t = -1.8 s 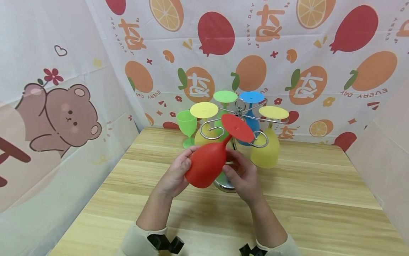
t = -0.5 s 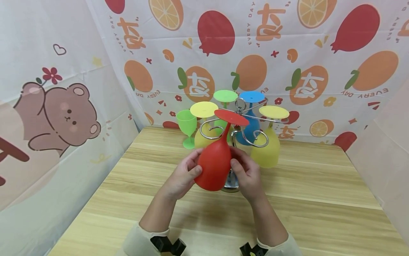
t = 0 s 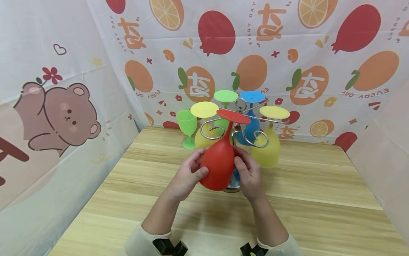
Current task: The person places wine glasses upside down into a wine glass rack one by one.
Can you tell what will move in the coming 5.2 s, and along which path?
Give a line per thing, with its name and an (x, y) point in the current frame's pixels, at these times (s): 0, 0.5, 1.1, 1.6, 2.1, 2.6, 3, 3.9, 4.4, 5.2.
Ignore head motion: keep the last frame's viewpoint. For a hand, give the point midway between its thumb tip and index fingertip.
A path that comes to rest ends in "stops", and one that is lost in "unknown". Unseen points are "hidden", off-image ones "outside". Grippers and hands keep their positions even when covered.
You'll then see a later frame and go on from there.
right hand: (223, 152) (224, 149) (225, 149) (222, 149) (218, 150) (215, 152) (214, 152) (212, 153) (213, 155) (207, 155)

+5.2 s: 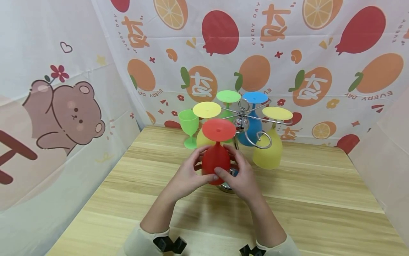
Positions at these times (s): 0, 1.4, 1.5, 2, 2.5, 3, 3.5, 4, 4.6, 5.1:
green plastic wine glass: (189, 126) (189, 126) (189, 126) (189, 126) (189, 126) (189, 126) (189, 126) (193, 127) (192, 129) (183, 141)
left hand: (204, 161) (204, 162) (204, 162) (204, 162) (202, 161) (185, 155) (172, 131) (184, 113) (186, 116) (180, 129)

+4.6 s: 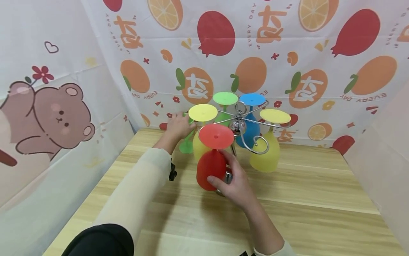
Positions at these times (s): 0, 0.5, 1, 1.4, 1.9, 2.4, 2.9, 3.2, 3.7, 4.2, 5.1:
green plastic wine glass: (187, 132) (178, 145) (163, 173) (167, 212) (217, 215) (264, 203) (277, 189) (279, 181) (270, 170) (264, 166) (258, 163)
left hand: (182, 118) (175, 132) (161, 161) (154, 180) (184, 178) (223, 179) (253, 185) (258, 179) (251, 172) (244, 166) (242, 165)
right hand: (204, 162) (206, 160) (209, 161) (211, 165) (226, 186) (245, 198) (272, 187) (276, 177) (264, 169) (261, 167) (251, 165)

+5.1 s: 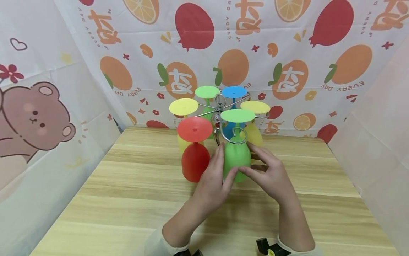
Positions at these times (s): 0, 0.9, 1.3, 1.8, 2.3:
right hand: (233, 156) (231, 166) (233, 163) stops

